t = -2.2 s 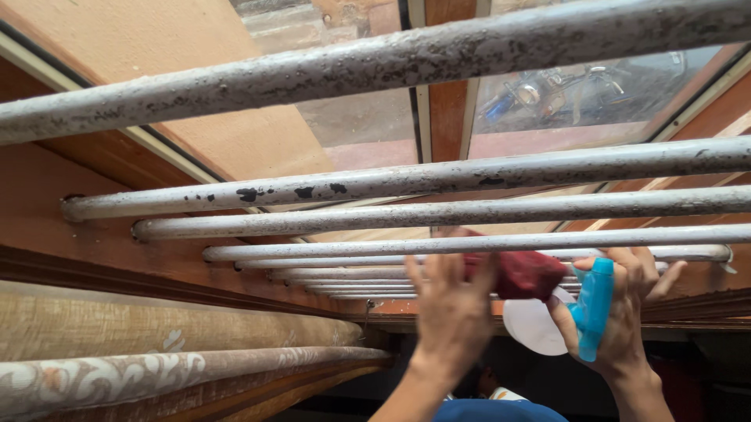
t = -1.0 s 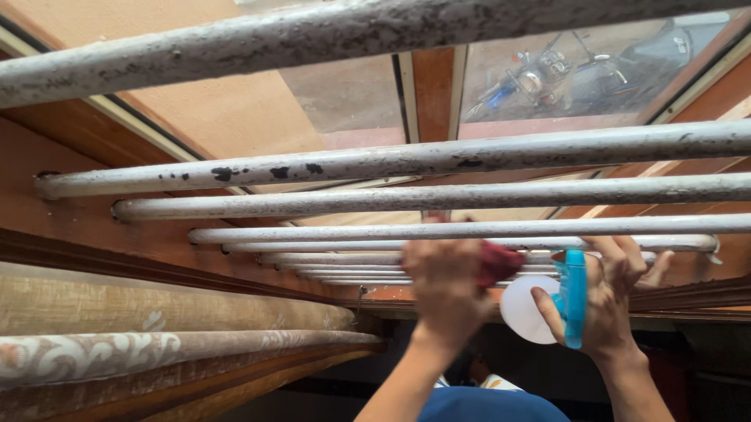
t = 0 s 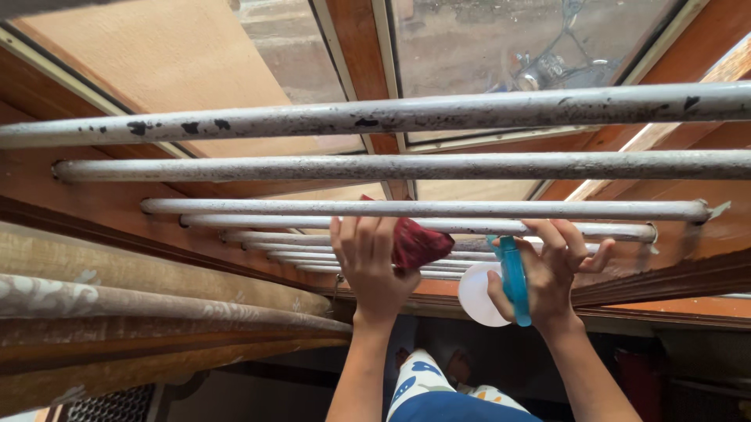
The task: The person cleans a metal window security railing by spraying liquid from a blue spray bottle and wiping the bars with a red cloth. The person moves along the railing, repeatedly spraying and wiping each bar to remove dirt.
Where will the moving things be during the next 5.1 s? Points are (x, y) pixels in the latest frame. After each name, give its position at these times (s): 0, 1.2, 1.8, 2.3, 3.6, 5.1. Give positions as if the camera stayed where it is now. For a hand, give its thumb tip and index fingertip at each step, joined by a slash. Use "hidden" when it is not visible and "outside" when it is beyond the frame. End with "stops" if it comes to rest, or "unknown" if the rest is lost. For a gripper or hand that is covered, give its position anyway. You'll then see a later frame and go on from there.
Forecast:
red cloth: (414, 244) (422, 248) (427, 244) (409, 243) (431, 241) (499, 251)
white spray bottle with blue nozzle: (500, 287) (505, 289) (504, 285) (512, 289) stops
left hand: (429, 240)/(404, 213) (434, 241)/(409, 221) (439, 238)/(416, 217) (422, 231)/(396, 217) (428, 254)/(411, 221) (502, 289)/(501, 217)
right hand: (483, 265)/(499, 245) (489, 268)/(501, 244) (488, 267)/(501, 243) (499, 265)/(510, 244) (494, 265)/(508, 243) (502, 263)/(520, 237)

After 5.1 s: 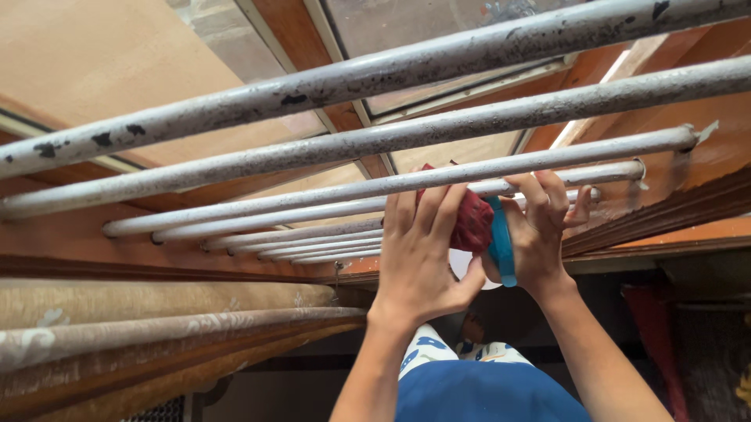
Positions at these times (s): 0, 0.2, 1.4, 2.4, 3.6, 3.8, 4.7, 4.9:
red cloth: (467, 219) (472, 228) (624, 206) (552, 196) (429, 213) (450, 208) (366, 211) (380, 212)
white spray bottle with blue nozzle: (498, 249) (504, 271) (588, 270) (548, 259) (471, 244) (468, 244) (450, 244) (446, 245)
left hand: (478, 258)/(462, 183) (460, 241)/(463, 185) (608, 186)/(612, 162) (526, 188)/(530, 167) (424, 239)/(412, 182) (437, 212)/(442, 175) (377, 223)/(354, 197) (387, 221)/(365, 196)
right hand: (482, 229)/(496, 199) (495, 250)/(507, 222) (591, 250)/(624, 225) (535, 238)/(565, 206) (459, 228)/(473, 189) (462, 223)/(472, 188) (438, 234)/(448, 201) (437, 233)/(448, 199)

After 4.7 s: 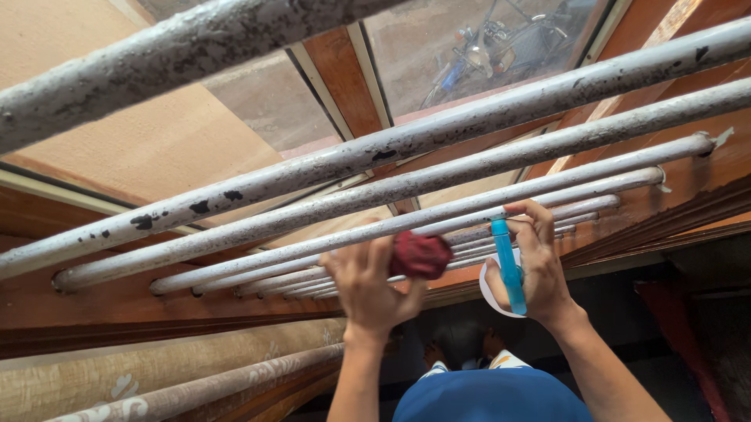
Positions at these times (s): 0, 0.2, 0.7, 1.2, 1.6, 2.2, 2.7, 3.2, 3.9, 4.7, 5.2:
red cloth: (418, 254) (432, 253) (415, 258) (513, 231) (513, 236) (531, 235) (507, 256) (501, 257) (443, 261) (458, 260) (410, 269)
white spray bottle with blue nozzle: (508, 273) (505, 275) (507, 269) (580, 260) (586, 258) (585, 265) (578, 265) (574, 264) (550, 265) (527, 270) (527, 272)
left hand: (430, 263)/(404, 243) (440, 260)/(414, 241) (418, 269)/(390, 229) (516, 244)/(492, 201) (506, 254)/(490, 215) (527, 244)/(504, 212) (486, 250)/(475, 218) (480, 254)/(468, 219) (424, 261)/(429, 237) (431, 238)/(426, 220) (393, 248)/(379, 238)
right hand: (493, 263)/(497, 230) (491, 263)/(497, 228) (495, 262)/(498, 226) (561, 244)/(581, 211) (576, 247)/(580, 212) (575, 255)/(575, 225) (562, 257)/(563, 222) (562, 255)/(559, 224) (540, 253)/(540, 222) (512, 258)/(514, 229) (514, 261)/(515, 230)

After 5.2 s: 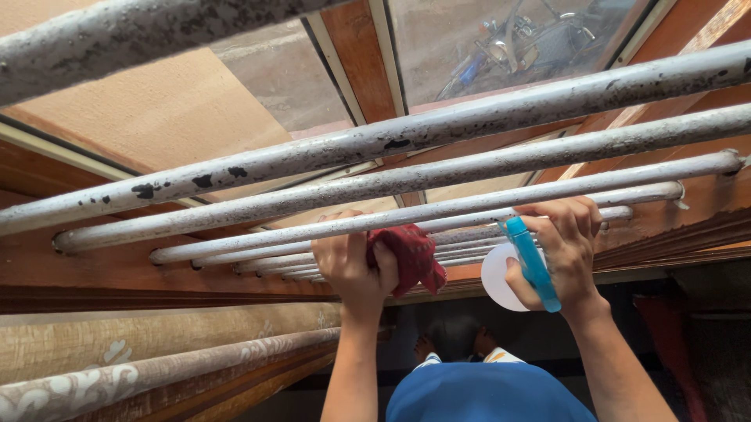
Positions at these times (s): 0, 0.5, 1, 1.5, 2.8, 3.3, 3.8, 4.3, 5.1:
red cloth: (406, 257) (427, 251) (469, 243) (395, 249) (723, 385) (732, 359) outside outside outside
white spray bottle with blue nozzle: (523, 270) (520, 269) (514, 269) (494, 272) outside (667, 311) (712, 336) (630, 328) (700, 324)
left hand: (391, 234)/(378, 223) (396, 237)/(406, 226) (482, 249)/(459, 220) (385, 240)/(369, 227) (726, 373)/(734, 350) (698, 349)/(700, 331) (729, 356)/outside (617, 315)/(598, 277) (681, 316)/(589, 342)
right hand: (512, 258)/(516, 227) (507, 256)/(509, 227) (493, 258)/(494, 229) (483, 262)/(480, 233) (703, 308)/outside (726, 336)/(737, 281) (750, 357)/outside outside (741, 228)/(746, 204)

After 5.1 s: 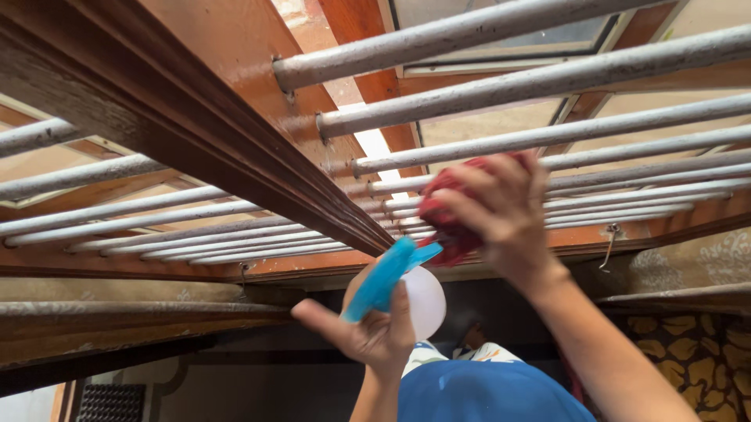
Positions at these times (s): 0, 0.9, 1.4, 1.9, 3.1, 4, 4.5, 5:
red cloth: (455, 213) (512, 269) (496, 219) (466, 210) (462, 203) (608, 202) (648, 202) (694, 208)
white spray bottle with blue nozzle: (399, 290) (427, 265) (423, 268) (403, 273) (397, 283) (463, 270) (527, 257) (559, 254)
left hand: (399, 285)/(297, 303) (442, 270)/(357, 285) (433, 249)/(433, 243) (410, 254)/(405, 267) (407, 263)/(398, 277) (473, 249)/(464, 268) (539, 234)/(528, 257) (566, 229)/(558, 255)
right hand: (454, 216)/(444, 193) (472, 250)/(461, 217) (499, 182)/(503, 169) (463, 187)/(475, 161) (455, 201)/(475, 180) (578, 188)/(598, 153) (621, 177)/(635, 151) (658, 185)/(677, 155)

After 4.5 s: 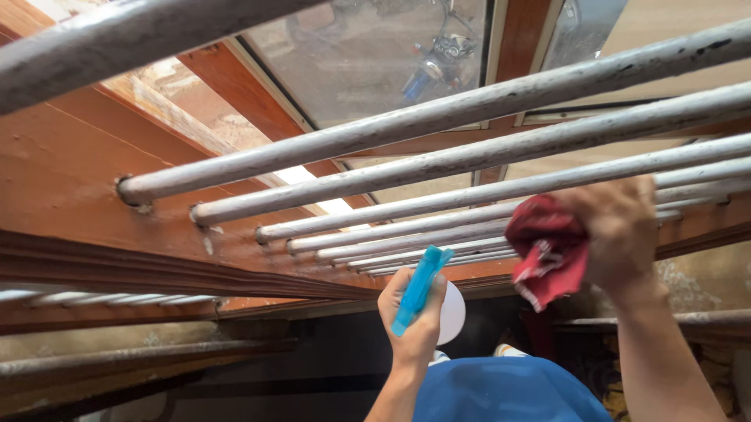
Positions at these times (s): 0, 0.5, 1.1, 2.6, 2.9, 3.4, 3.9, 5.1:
red cloth: (547, 250) (590, 258) (564, 238) (249, 279) (245, 285) (249, 281) (245, 276) (401, 268)
white spray bottle with blue nozzle: (431, 300) (466, 296) (456, 292) (263, 350) (260, 348) (260, 343) (257, 345) (301, 333)
left hand: (444, 276)/(432, 300) (475, 269)/(465, 297) (464, 267)/(459, 292) (268, 324)/(264, 339) (268, 323)/(263, 339) (268, 320)/(264, 332) (263, 319)/(259, 340) (307, 309)/(303, 331)
right hand: (524, 221)/(535, 196) (560, 230)/(576, 202) (543, 226)/(566, 193) (249, 274)/(251, 250) (242, 255)/(248, 240) (252, 259)/(237, 226) (263, 259)/(222, 226) (409, 228)/(405, 219)

